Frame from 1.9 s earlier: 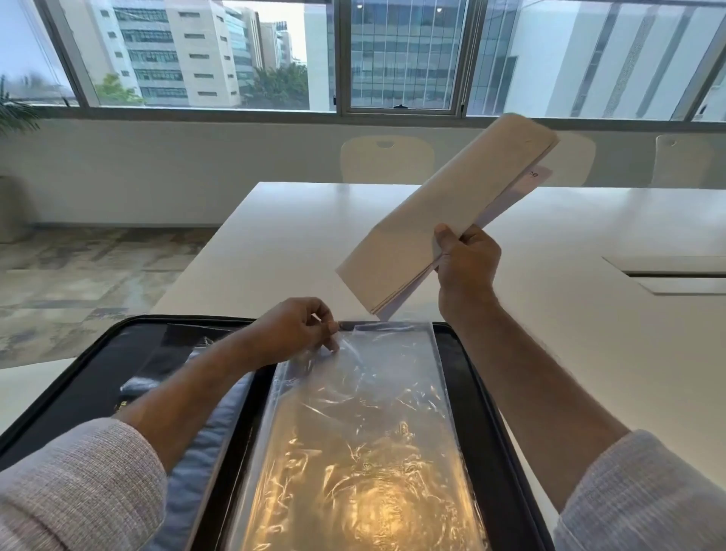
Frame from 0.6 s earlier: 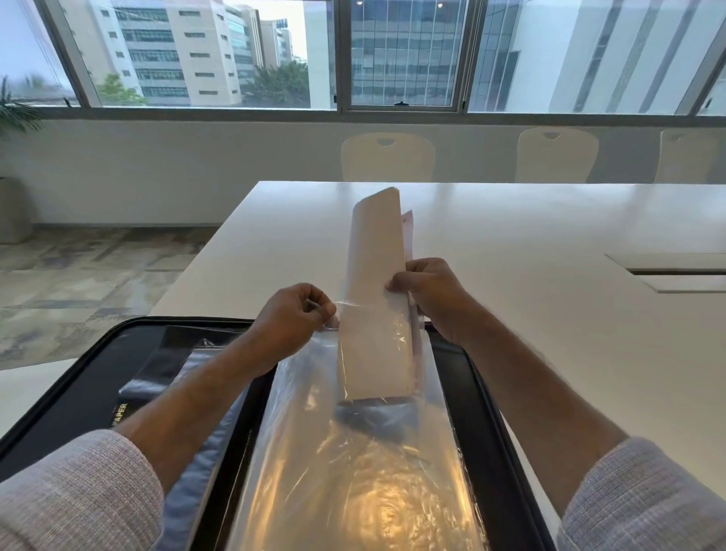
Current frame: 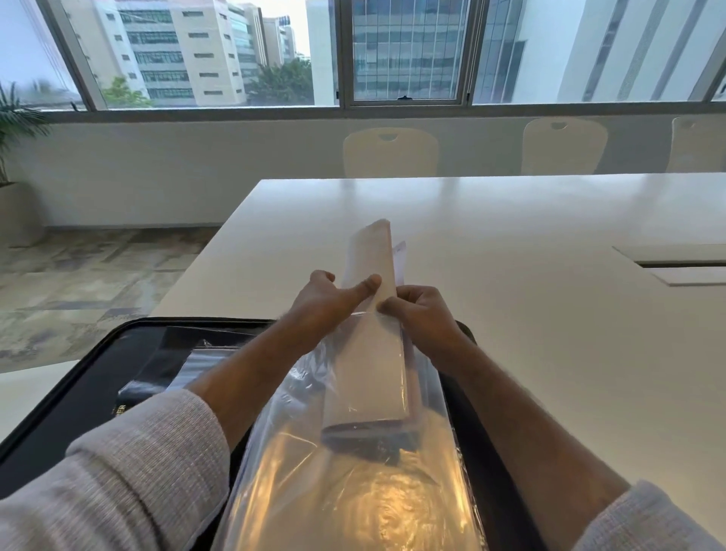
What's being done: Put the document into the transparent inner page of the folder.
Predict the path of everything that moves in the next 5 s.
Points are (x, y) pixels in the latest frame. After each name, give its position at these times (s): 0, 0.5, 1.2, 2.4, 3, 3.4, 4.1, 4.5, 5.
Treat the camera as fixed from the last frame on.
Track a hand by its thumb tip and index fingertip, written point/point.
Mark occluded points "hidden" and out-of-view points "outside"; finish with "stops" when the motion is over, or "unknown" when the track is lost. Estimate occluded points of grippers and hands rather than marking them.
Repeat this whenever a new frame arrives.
printed paper document: (370, 332) (360, 345) (328, 391) (355, 395) (331, 399) (338, 388) (347, 393) stops
transparent plastic sleeve: (354, 437) (355, 434) (354, 436) (352, 432) (337, 435) (337, 433) (349, 434) stops
left hand: (378, 272)/(332, 276) (389, 282)/(357, 284) (355, 302)/(317, 273) (370, 293)/(317, 329) (336, 347)/(290, 349) (319, 335)/(304, 332) (294, 300)/(297, 313) (305, 299)/(307, 308) (316, 307)/(305, 303)
right hand: (380, 299)/(370, 305) (381, 292)/(369, 306) (374, 304)/(378, 320) (388, 329)/(397, 336) (381, 325)/(394, 335) (394, 327)/(395, 323) (401, 319)/(405, 311) (401, 316)/(406, 309) (404, 313)/(410, 304)

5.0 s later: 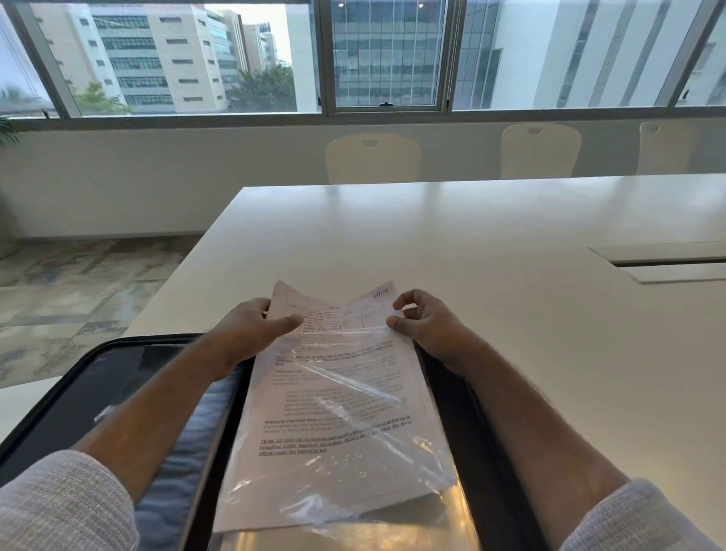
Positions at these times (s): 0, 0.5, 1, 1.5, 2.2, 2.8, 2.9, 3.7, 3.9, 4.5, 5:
printed paper document: (335, 403) (326, 412) (328, 419) (331, 423) (331, 423) (337, 422) (336, 421) (339, 429) stops
left hand: (300, 316)/(289, 312) (301, 335)/(296, 340) (304, 332)/(299, 335) (302, 329)/(297, 331) (290, 305)/(278, 286) (320, 331)/(285, 288) (318, 329)/(286, 292) (277, 324)/(283, 309) (315, 314)/(308, 297) (372, 308)/(374, 302) (370, 300)/(376, 299)
right hand: (389, 319)/(394, 309) (391, 319)/(391, 330) (393, 321)/(388, 336) (390, 316)/(388, 318) (383, 343)/(399, 282) (383, 338)/(394, 289) (383, 335)/(393, 294) (396, 329)/(400, 297) (406, 331)/(401, 302) (406, 325)/(410, 306) (400, 322)/(405, 313)

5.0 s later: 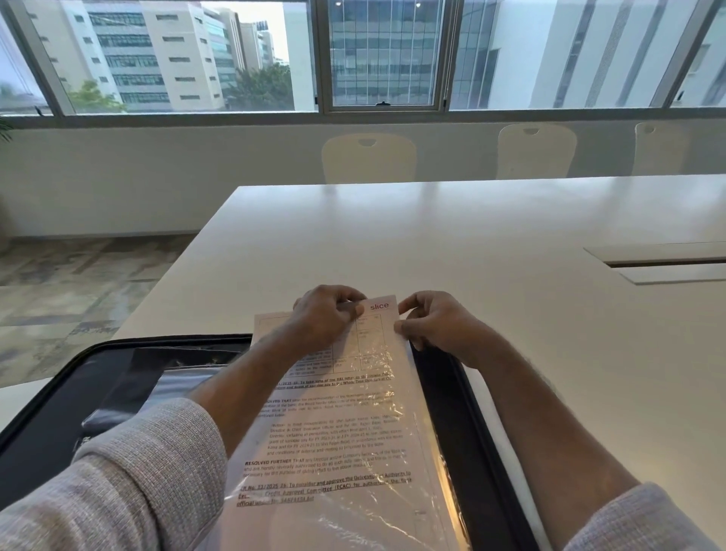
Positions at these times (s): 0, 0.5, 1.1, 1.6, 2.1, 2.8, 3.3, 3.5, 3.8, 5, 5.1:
printed paper document: (329, 432) (337, 447) (337, 448) (339, 459) (345, 456) (344, 467) (346, 475) stops
transparent plastic sleeve: (331, 443) (337, 447) (337, 448) (339, 453) (345, 451) (344, 457) (344, 458) (346, 475) stops
left hand: (363, 301)/(370, 300) (385, 316)/(382, 330) (376, 325)/(376, 330) (391, 345)/(386, 350) (371, 338)/(360, 341) (316, 345)/(292, 354) (316, 338)/(303, 325) (294, 387)/(282, 337) (263, 491)/(255, 394) outside/(97, 495) outside/(89, 506)
right hand: (393, 323)/(399, 314) (408, 311)/(411, 297) (393, 337)/(410, 344) (392, 309)/(395, 322) (395, 321)/(403, 330) (392, 320)/(401, 331) (413, 330)/(413, 334) (384, 351)/(400, 336) (360, 419)/(382, 356) outside/(379, 541) outside/(385, 532)

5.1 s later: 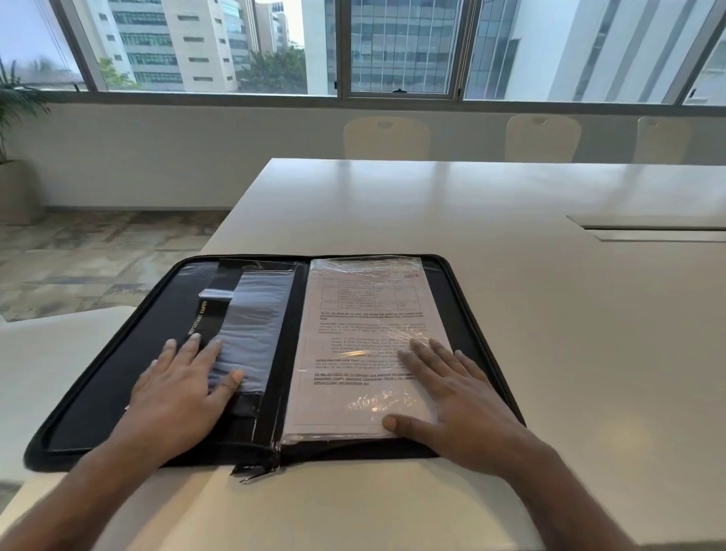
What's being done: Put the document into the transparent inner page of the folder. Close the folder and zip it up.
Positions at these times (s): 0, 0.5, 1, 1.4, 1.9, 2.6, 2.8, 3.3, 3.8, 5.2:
black zippered portfolio folder: (287, 350) (287, 350) (301, 347) (301, 338) (318, 332) (407, 323) (402, 328) (393, 330) (388, 332) (396, 330)
left hand: (238, 364)/(216, 330) (207, 359)/(159, 348) (170, 345)/(117, 354) (124, 294)/(117, 258) (223, 206)/(246, 160) (418, 344)/(395, 296) (407, 366)/(386, 314) (396, 383)/(376, 329) (339, 448)/(319, 397) (274, 477)/(290, 446)
right hand: (389, 417)/(401, 341) (394, 407)/(410, 332) (389, 408)/(408, 333) (388, 407)/(407, 334) (394, 376)/(408, 324) (498, 319)/(477, 313) (495, 361)/(487, 349) (483, 363)/(491, 355) (456, 387)/(472, 365) (259, 481)/(292, 466)

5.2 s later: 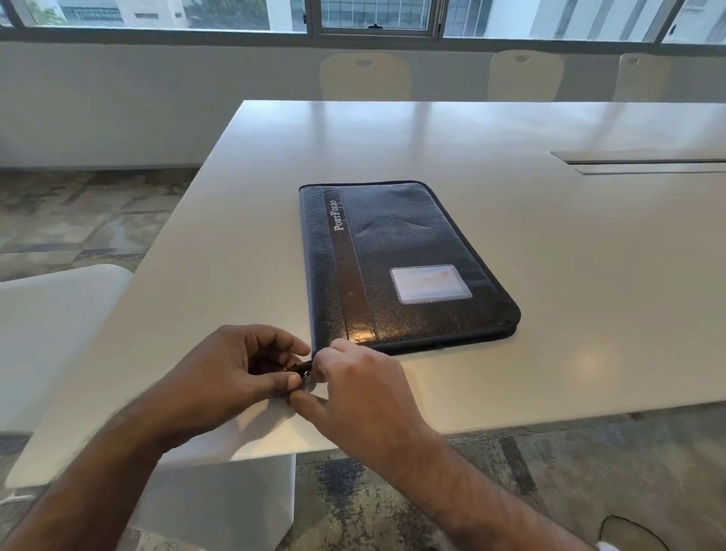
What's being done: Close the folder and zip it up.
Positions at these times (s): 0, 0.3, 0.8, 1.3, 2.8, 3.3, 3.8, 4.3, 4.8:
left hand: (298, 385)/(309, 358) (298, 378)/(303, 353) (297, 385)/(303, 355) (301, 381)/(313, 355) (326, 362)/(346, 336) (376, 365)/(382, 352) (374, 359)/(379, 348) (422, 343)/(423, 331) (513, 321)/(480, 324)
right hand: (285, 387)/(312, 376) (268, 401)/(317, 381) (309, 376)/(313, 380) (319, 363)/(334, 375) (367, 349)/(380, 365) (382, 350)/(400, 365) (435, 344)/(451, 360) (487, 337)/(505, 352) (504, 330)/(516, 343)

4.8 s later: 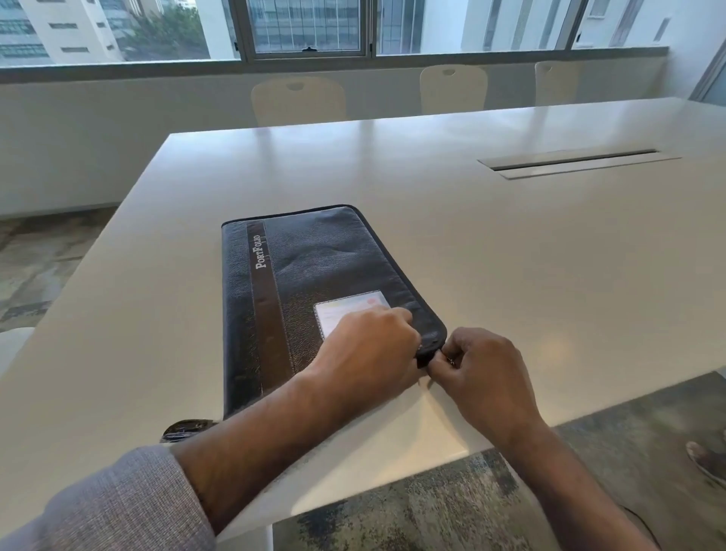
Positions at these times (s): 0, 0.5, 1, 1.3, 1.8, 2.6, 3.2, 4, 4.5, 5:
black zippered portfolio folder: (321, 301) (324, 299) (329, 298) (329, 299) (329, 298) (329, 308) (329, 309) (333, 309) stops
left hand: (431, 352)/(408, 353) (417, 346)/(408, 349) (420, 347)/(413, 355) (415, 351)/(410, 359) (406, 368)/(401, 367) (337, 242)/(304, 224) (337, 235)/(294, 212) stops
right hand: (433, 354)/(446, 368) (447, 334)/(451, 341) (444, 307)/(446, 318) (434, 292)/(437, 302) (419, 277)/(424, 286) (414, 272)/(416, 280) (411, 273)/(413, 279) (392, 248)/(396, 255) (380, 228)/(383, 235) (369, 215)/(370, 220)

